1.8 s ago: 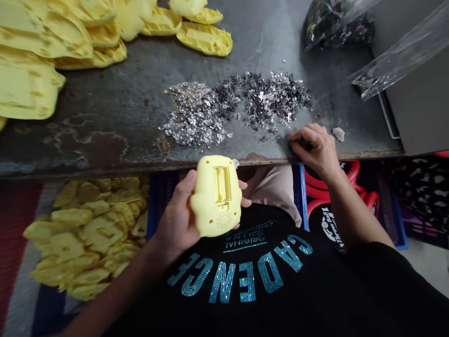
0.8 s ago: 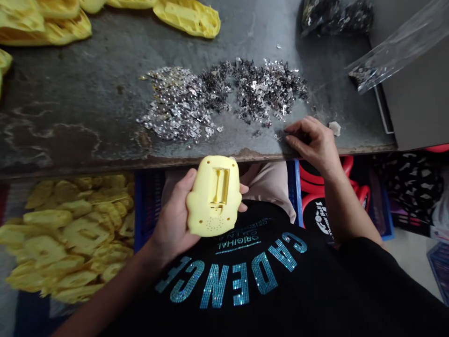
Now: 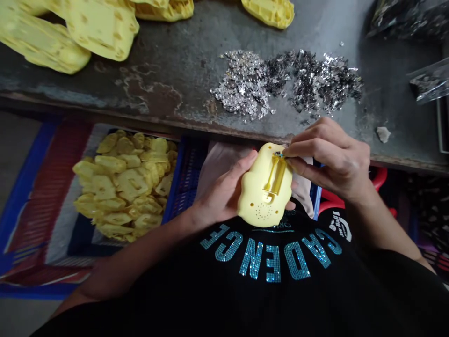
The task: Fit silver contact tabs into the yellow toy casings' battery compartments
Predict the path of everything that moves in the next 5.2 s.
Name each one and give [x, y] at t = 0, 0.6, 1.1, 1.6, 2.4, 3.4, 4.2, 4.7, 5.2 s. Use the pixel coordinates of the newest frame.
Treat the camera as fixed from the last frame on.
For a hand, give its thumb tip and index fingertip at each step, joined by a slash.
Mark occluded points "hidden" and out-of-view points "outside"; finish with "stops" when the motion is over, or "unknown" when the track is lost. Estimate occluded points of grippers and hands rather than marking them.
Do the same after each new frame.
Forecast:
yellow toy casing: [266, 185] [269, 185] [271, 185] [270, 186] [270, 183] [294, 191] [287, 185] [284, 188] [261, 173]
silver contact tab: [279, 154] [285, 158] [292, 154] hidden hidden hidden hidden hidden hidden
left hand: [261, 145]/[289, 167] [265, 149]/[293, 165] [264, 149]/[293, 159] [272, 167]/[274, 149] [274, 172]/[278, 160] [292, 223]/[307, 190] [291, 218]/[292, 178] [284, 221]/[286, 168] unknown
right hand: [285, 163]/[278, 160] [289, 167]/[281, 164] [295, 165]/[286, 162] [283, 171]/[279, 155] [285, 169]/[286, 162] [295, 184]/[310, 166] [295, 176]/[299, 161] [291, 184]/[296, 158] [257, 176]/[254, 170]

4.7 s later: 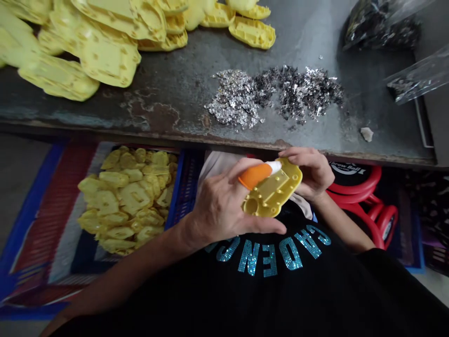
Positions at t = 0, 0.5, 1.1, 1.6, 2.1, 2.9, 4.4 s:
yellow toy casing: [274, 189] [252, 177] [227, 162] [252, 180] [257, 180] [258, 176] [236, 157]
right hand: [280, 186]/[284, 162] [249, 180]/[247, 175] [264, 120]/[266, 126] [253, 164]/[258, 166] [257, 168]/[261, 170] [260, 175]/[258, 147] [296, 122]/[289, 123]

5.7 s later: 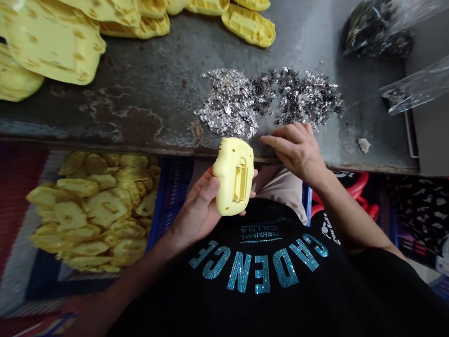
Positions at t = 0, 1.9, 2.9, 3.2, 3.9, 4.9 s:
yellow toy casing: [234, 176] [223, 169] [274, 195] [271, 193] [265, 194] [223, 178]
silver contact tab: hidden [262, 144] [287, 183] [282, 183] [274, 185] hidden
left hand: [211, 173]/[239, 164] [211, 157]/[218, 145] [267, 184]/[283, 174] [263, 178]/[284, 171] [250, 188]/[273, 170] [222, 195]/[222, 173]
right hand: [276, 142]/[263, 139] [260, 146]/[262, 146] [292, 190]/[287, 191] [289, 193]/[280, 188] [286, 192]/[277, 189] [230, 171]/[221, 145]

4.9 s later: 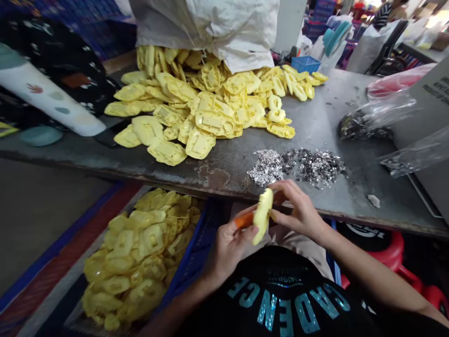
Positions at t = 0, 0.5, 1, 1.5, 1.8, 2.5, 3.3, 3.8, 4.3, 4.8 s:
yellow toy casing: [281, 130] [274, 129] [264, 201] [267, 231] [281, 243] [282, 230] [283, 234] [285, 243] stops
silver contact tab: hidden hidden hidden hidden hidden hidden [310, 195] [299, 219] [300, 221] [301, 223]
right hand: [268, 210]/[265, 193] [274, 136]/[277, 129] [277, 202]/[267, 205] [299, 188]/[297, 178] [319, 193]/[312, 191] [317, 193]/[312, 190] [311, 200]/[309, 199] [302, 229]/[300, 226] [306, 230]/[302, 227] [305, 228]/[297, 225]

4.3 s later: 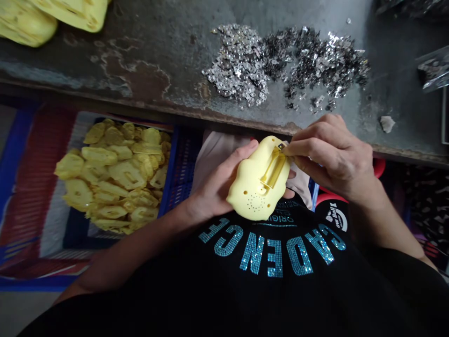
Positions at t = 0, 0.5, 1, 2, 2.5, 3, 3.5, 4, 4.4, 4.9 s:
yellow toy casing: [260, 179] [261, 178] [260, 179] [274, 175] [271, 167] [256, 158] [240, 148] [258, 167] stops
silver contact tab: hidden hidden hidden hidden hidden hidden [295, 122] [273, 152] [269, 156] [272, 155]
left hand: [262, 137]/[284, 146] [260, 137]/[288, 148] [263, 138]/[290, 150] [274, 179]/[280, 149] unknown
right hand: [289, 158]/[284, 155] [288, 156]/[277, 152] [289, 157]/[273, 149] [282, 158]/[283, 144] [280, 153]/[284, 139] [287, 122]/[284, 117] [297, 123]/[291, 124] [277, 157]/[273, 158] [277, 164]/[264, 163] [285, 160]/[269, 160]

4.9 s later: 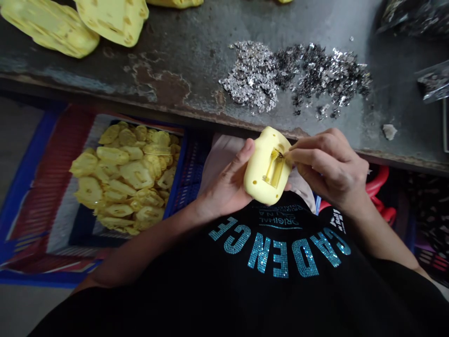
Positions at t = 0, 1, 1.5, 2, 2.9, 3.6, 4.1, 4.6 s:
yellow toy casing: [268, 167] [285, 168] [241, 146] [203, 136] [272, 171] stops
left hand: [253, 135]/[279, 146] [286, 190]/[284, 156] [233, 154]/[235, 136] [183, 130]/[212, 122] [268, 153]/[289, 158] [272, 157]/[288, 162] [275, 160]/[284, 160] [267, 151]/[291, 155]
right hand: [293, 162]/[279, 160] [282, 166]/[294, 136] [274, 130]/[270, 119] [259, 115]/[256, 116] [295, 160]/[293, 161] [283, 165]/[293, 156] [281, 157]/[292, 151] [286, 161]/[285, 163]

